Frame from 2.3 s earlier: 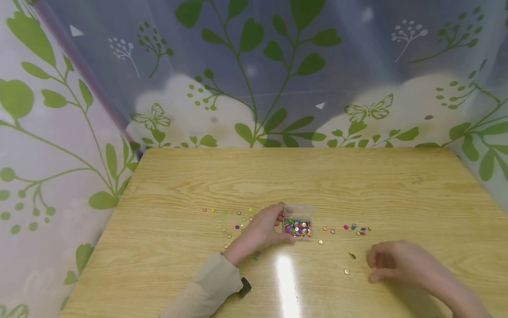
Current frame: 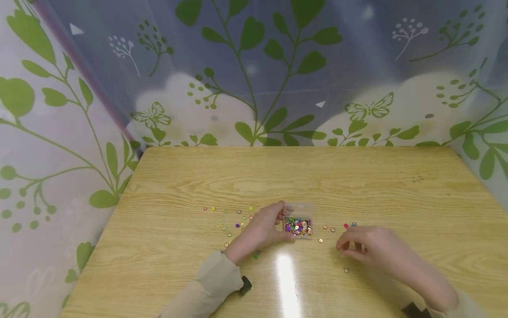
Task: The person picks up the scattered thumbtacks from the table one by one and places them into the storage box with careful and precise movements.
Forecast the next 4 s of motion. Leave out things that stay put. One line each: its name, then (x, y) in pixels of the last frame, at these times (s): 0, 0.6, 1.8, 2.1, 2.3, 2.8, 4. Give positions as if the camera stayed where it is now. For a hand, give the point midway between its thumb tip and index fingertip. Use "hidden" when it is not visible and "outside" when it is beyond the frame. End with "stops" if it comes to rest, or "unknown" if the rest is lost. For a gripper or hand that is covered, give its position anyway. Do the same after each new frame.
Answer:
right hand: (335, 247) (339, 266) (310, 215) (330, 223) (340, 237) (346, 246) (306, 217)

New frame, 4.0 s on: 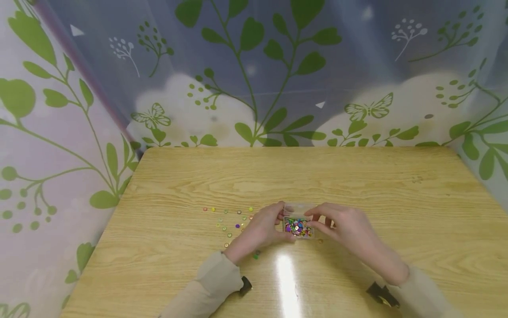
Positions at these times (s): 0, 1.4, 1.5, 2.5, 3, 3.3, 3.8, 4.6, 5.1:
gold thumbtack: (321, 240) (321, 240) (321, 240) (321, 240) (321, 240) (319, 240) (316, 226) hidden hidden
right hand: (306, 217) (336, 241) (334, 238) (307, 218) (318, 233) (317, 237) (315, 225) (310, 214) (352, 213)

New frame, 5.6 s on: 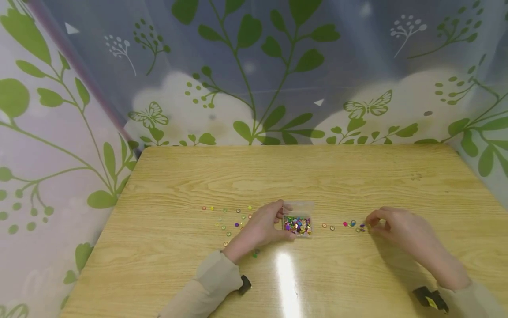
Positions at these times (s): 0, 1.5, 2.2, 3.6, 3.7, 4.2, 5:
purple thumbtack: (362, 226) (362, 226) (362, 226) (304, 219) hidden hidden hidden
right hand: (362, 224) (319, 215) (358, 219) (307, 218) (306, 219) (338, 212) (358, 224)

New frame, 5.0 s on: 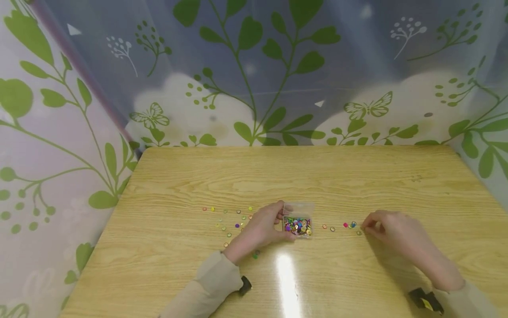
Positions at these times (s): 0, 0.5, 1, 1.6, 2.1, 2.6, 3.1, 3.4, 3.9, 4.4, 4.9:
dark metallic thumbtack: (362, 229) (329, 221) hidden hidden hidden hidden hidden hidden hidden hidden hidden
brass thumbtack: (359, 232) (359, 232) (359, 232) (359, 232) (358, 232) (339, 228) (304, 224) hidden hidden hidden hidden
right hand: (358, 225) (328, 219) (309, 215) (344, 215) (352, 229) (337, 225) (304, 222) (301, 219) (336, 207) (349, 219) (350, 215)

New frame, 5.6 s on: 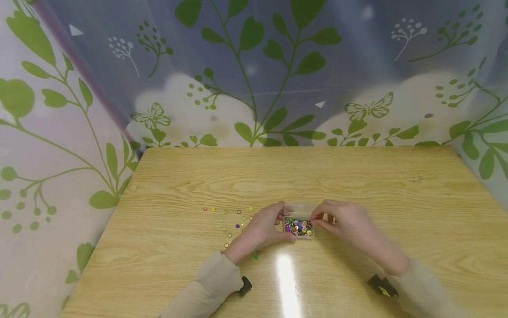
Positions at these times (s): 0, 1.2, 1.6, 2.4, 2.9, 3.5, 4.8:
teal thumbtack: (353, 226) (353, 226) (350, 223) (303, 224) hidden hidden hidden
green thumbtack: hidden hidden hidden hidden hidden (347, 222) (305, 222)
right hand: (310, 217) (346, 222) (346, 221) (302, 221) (312, 215) (343, 221) (305, 219)

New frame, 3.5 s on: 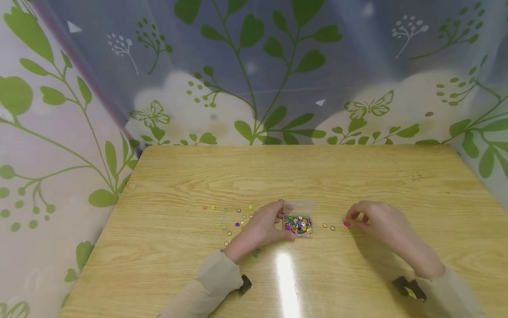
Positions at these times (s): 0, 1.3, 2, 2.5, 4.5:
green thumbtack: (347, 221) (305, 220) (290, 220) stops
right hand: (343, 219) (305, 218) (307, 212) (338, 216) (327, 221)

